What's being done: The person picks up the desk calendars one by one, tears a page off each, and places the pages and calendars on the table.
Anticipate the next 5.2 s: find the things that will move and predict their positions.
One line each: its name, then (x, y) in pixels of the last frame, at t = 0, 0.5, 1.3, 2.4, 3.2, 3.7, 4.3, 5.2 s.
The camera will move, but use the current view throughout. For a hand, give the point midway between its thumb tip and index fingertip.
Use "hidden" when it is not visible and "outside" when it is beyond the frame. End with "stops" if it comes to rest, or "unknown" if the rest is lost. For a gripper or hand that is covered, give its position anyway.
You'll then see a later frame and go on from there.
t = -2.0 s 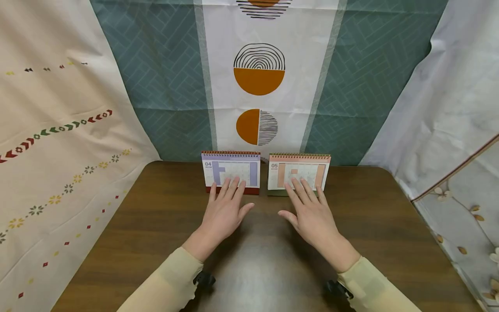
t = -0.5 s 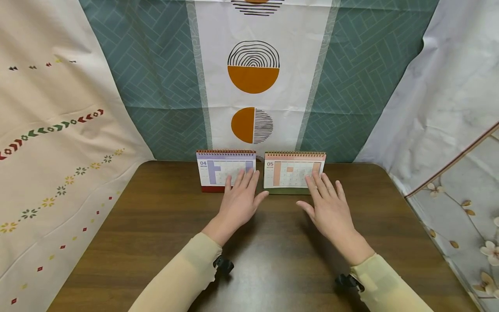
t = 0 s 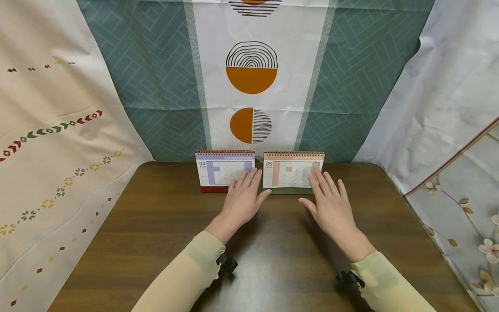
peach desk calendar with green base: (293, 172) (293, 172) (293, 172) (293, 171) (293, 173) (293, 175) (293, 177) (292, 183)
peach May (05) calendar page: (293, 171) (293, 171) (293, 171) (293, 171) (293, 172) (293, 174) (293, 176) (292, 181)

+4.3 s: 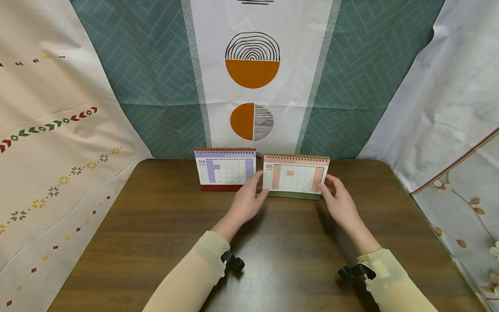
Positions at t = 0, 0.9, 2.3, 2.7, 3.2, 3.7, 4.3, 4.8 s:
peach desk calendar with green base: (296, 176) (295, 181) (294, 186) (294, 185) (297, 183) (298, 182) (295, 179) (295, 179)
peach May (05) calendar page: (296, 175) (295, 180) (294, 185) (294, 181) (297, 180) (298, 178) (295, 173) (295, 173)
left hand: (264, 180) (262, 186) (260, 195) (261, 196) (265, 192) stops
right hand: (321, 179) (321, 186) (319, 200) (320, 197) (323, 194) (328, 189) (327, 184) (302, 191)

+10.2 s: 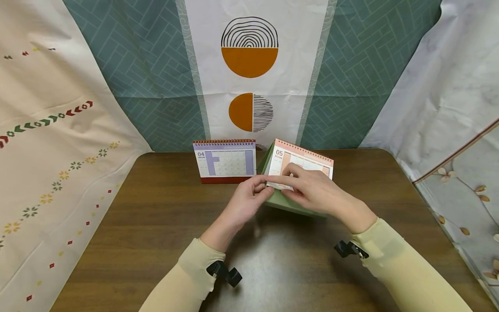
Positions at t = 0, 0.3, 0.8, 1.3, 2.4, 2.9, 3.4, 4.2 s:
right hand: (274, 186) (273, 187) (273, 187) (277, 181) (284, 179) (284, 187) (282, 191) (310, 158)

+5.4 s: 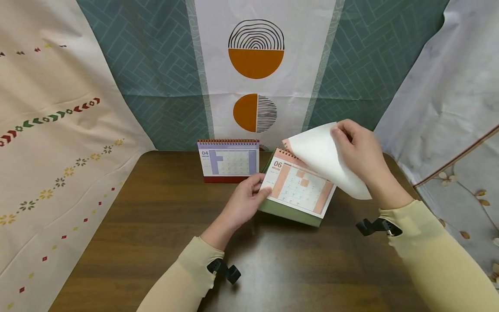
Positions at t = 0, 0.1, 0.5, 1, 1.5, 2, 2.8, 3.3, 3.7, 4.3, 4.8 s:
peach desk calendar with green base: (298, 187) (297, 189) (297, 189) (297, 189) (295, 189) (293, 190) (296, 187) (284, 188) (289, 189) stops
peach May (05) calendar page: (326, 156) (336, 151) (350, 150) (354, 150) (358, 148) (372, 147) (375, 145) (403, 146) (392, 160) (398, 164) (375, 176)
left hand: (269, 185) (268, 186) (268, 187) (267, 186) (266, 185) (263, 186) (266, 185) (256, 186) stops
right hand: (335, 129) (347, 125) (368, 122) (372, 122) (378, 120) (396, 121) (400, 122) (433, 127) (417, 134) (414, 149) (387, 172)

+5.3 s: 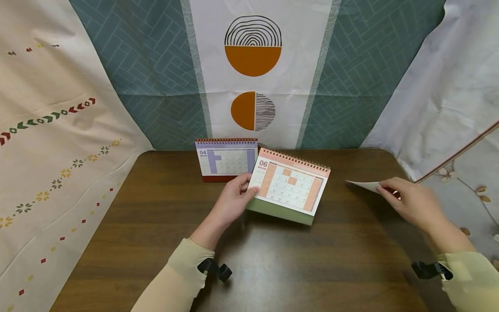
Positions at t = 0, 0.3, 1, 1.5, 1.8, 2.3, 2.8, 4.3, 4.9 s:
peach desk calendar with green base: (288, 186) (288, 187) (288, 186) (289, 186) (291, 188) (297, 190) (300, 191) (302, 184) (301, 184)
peach May (05) calendar page: (372, 187) (379, 193) (386, 203) (391, 207) stops
left hand: (257, 184) (257, 184) (257, 184) (258, 185) (260, 185) (265, 189) (266, 189) (266, 187) (265, 191)
right hand: (378, 191) (375, 205) (371, 225) (362, 213) (345, 199) (333, 194) (327, 192) (328, 190) (327, 196)

